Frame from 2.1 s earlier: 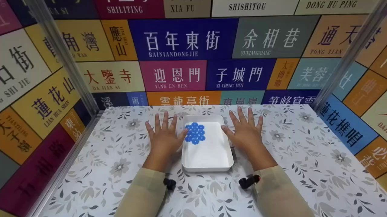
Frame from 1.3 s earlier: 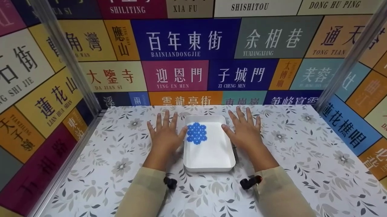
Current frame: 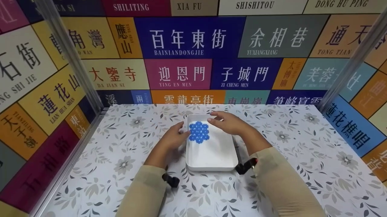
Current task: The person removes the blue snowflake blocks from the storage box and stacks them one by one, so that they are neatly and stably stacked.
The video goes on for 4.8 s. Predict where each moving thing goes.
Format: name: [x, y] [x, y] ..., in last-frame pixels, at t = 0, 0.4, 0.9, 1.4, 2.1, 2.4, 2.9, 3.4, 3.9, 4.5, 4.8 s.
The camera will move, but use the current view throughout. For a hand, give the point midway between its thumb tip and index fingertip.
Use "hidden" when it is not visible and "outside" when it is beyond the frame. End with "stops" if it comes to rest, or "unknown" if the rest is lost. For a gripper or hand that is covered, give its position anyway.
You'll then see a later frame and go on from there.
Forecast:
blue snowflake block: [206, 137] [206, 137] [206, 137] [206, 137] [205, 137] [205, 137] [206, 137] [215, 126] [238, 126] [242, 132] [242, 132]
right hand: [212, 114] [208, 122] [210, 129] [210, 133] [210, 135] [210, 135] [211, 134] [221, 121] [244, 121] [248, 126] [248, 127]

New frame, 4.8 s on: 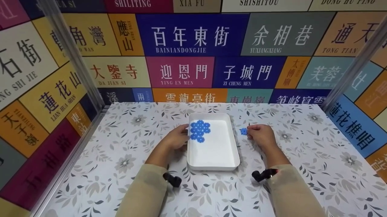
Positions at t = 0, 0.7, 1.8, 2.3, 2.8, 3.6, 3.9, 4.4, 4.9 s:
blue snowflake block: [207, 130] [207, 130] [207, 130] [207, 130] [207, 130] [206, 130] [206, 131] [207, 130] [207, 120]
right hand: [251, 126] [246, 122] [221, 117] [213, 117] [212, 120] [211, 127] [211, 128] [211, 124] [212, 114]

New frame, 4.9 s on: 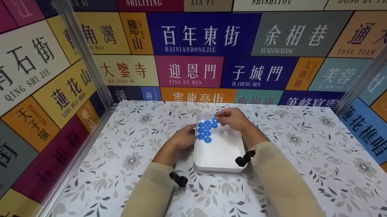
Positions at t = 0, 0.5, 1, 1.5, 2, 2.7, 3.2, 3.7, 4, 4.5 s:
blue snowflake block: [215, 121] [233, 120] [248, 126] [252, 131] stops
right hand: [220, 115] [238, 114] [253, 120] [258, 126] [259, 127] [256, 122] [238, 123] [223, 125] [218, 121] [218, 117]

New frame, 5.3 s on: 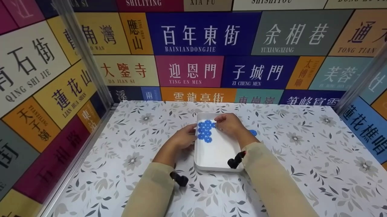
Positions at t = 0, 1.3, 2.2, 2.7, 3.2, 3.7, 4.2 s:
blue snowflake block: [214, 125] [213, 121] [248, 122] [253, 130] stops
right hand: [219, 121] [219, 117] [253, 117] [259, 125] stops

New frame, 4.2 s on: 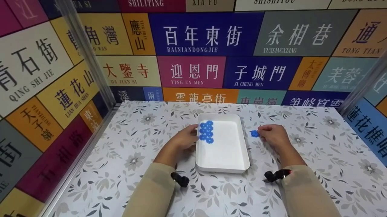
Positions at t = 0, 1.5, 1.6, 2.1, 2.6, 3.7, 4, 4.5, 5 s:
blue snowflake block: [209, 140] [209, 140] [209, 140] [209, 140] [209, 140] [211, 140] [211, 138] [224, 127] [247, 127]
right hand: [261, 127] [220, 116] [217, 117] [214, 125] [215, 134] [216, 138] [216, 133] [229, 123] [253, 120]

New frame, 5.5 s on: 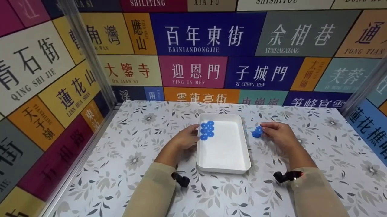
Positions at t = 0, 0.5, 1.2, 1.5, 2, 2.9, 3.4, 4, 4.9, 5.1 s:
right hand: [265, 124] [264, 126] [262, 126] [262, 127] [262, 128] [262, 128] [262, 127] [249, 118] [220, 109] [218, 110]

